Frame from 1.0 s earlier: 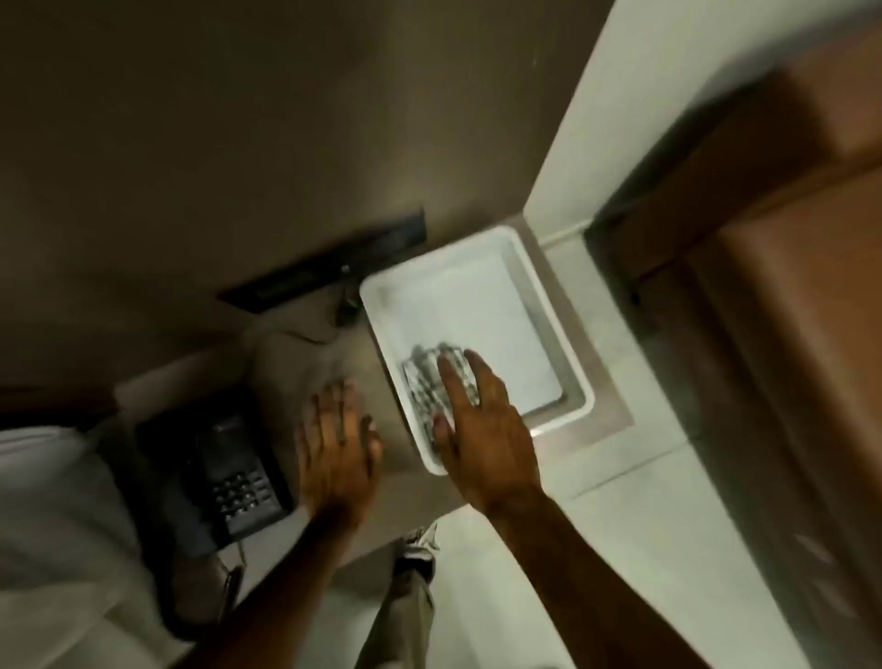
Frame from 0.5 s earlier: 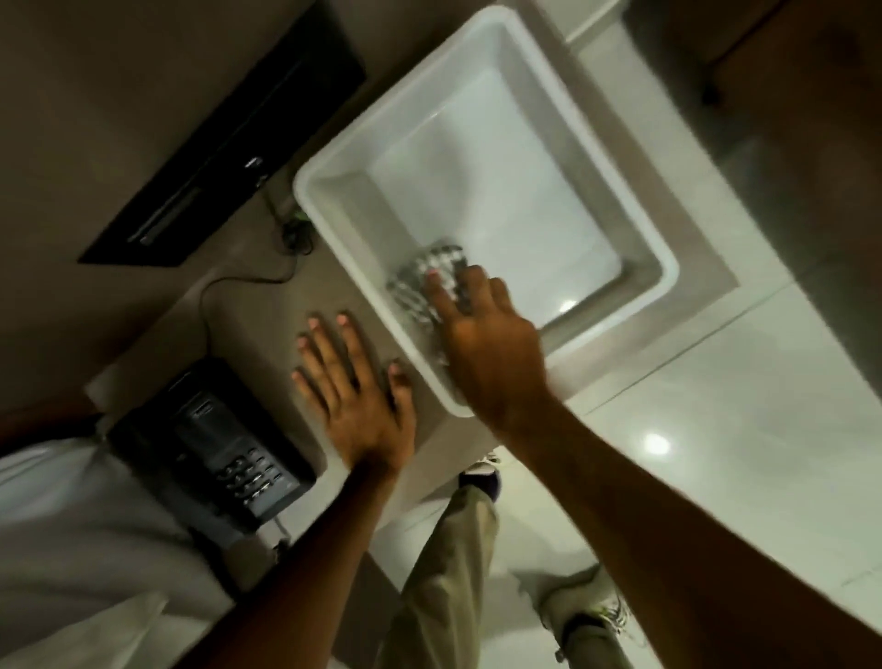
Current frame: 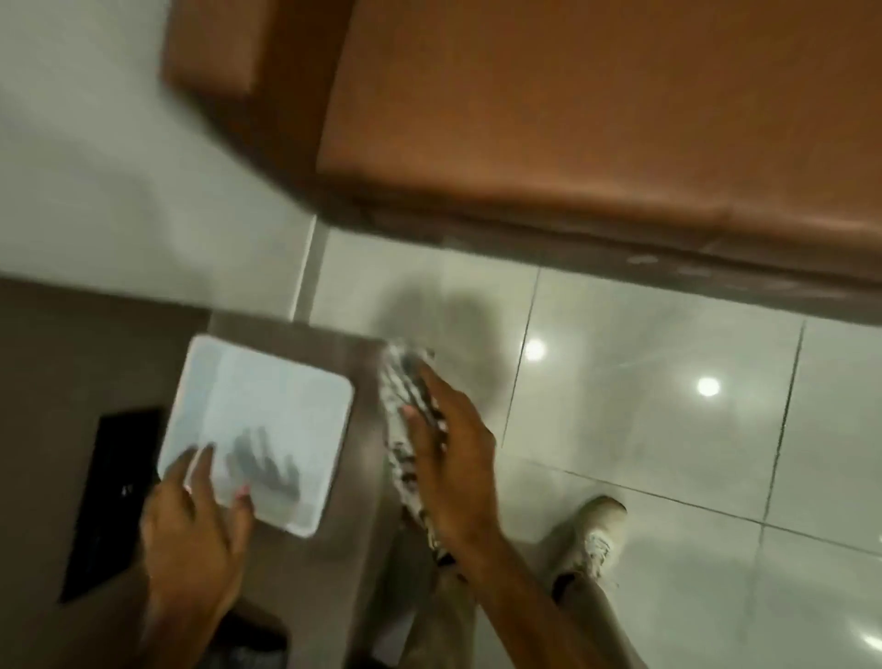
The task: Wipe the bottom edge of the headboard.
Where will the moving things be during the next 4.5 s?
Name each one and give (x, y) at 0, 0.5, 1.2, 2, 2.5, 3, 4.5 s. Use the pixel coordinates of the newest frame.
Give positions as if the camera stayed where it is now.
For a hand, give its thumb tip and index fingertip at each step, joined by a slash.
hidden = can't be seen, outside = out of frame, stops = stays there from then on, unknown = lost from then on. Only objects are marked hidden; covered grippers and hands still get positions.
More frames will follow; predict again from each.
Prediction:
black-and-white checkered rag: (404, 421) (683, 383) (634, 270) (754, 291) (809, 305) (861, 312) (669, 274)
left hand: (234, 482)/(194, 454) (799, 220)/(821, 178) (861, 240)/outside outside outside outside outside
right hand: (413, 403)/(420, 362) (707, 382)/(714, 383) (639, 272)/(643, 281) (757, 292)/(753, 299) (811, 304)/(802, 308) (860, 310)/(850, 314) (679, 275)/(680, 283)

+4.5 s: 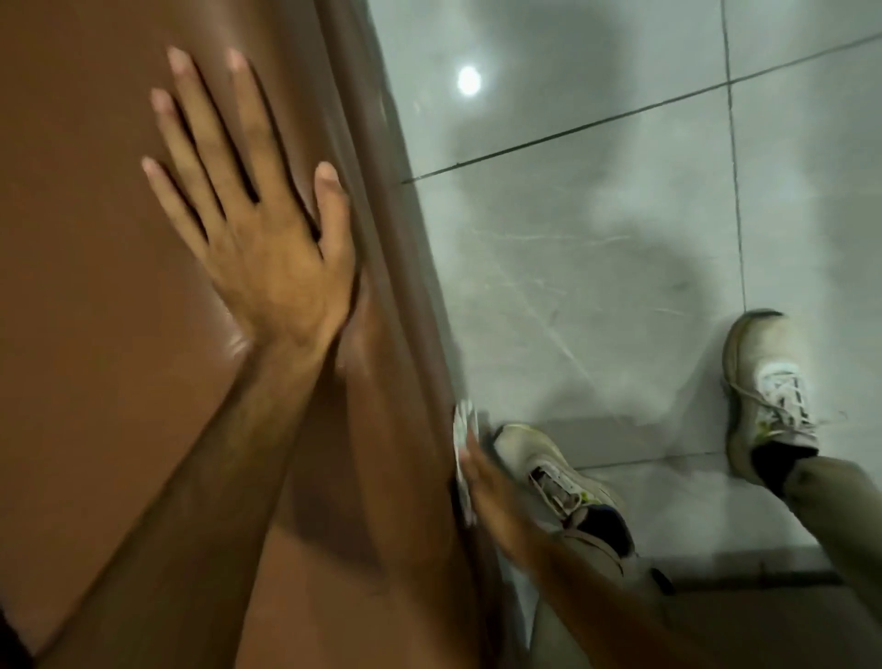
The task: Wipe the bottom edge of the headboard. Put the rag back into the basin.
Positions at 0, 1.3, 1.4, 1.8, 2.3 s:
black-and-white checkered rag: (464, 452) (448, 386) (462, 431) outside outside
left hand: (301, 161)/(207, 75) (394, 410)/(323, 356) (391, 409)/(321, 353) outside outside
right hand: (462, 446)/(464, 415) (450, 407)/(451, 377) (461, 452)/(458, 433) outside outside

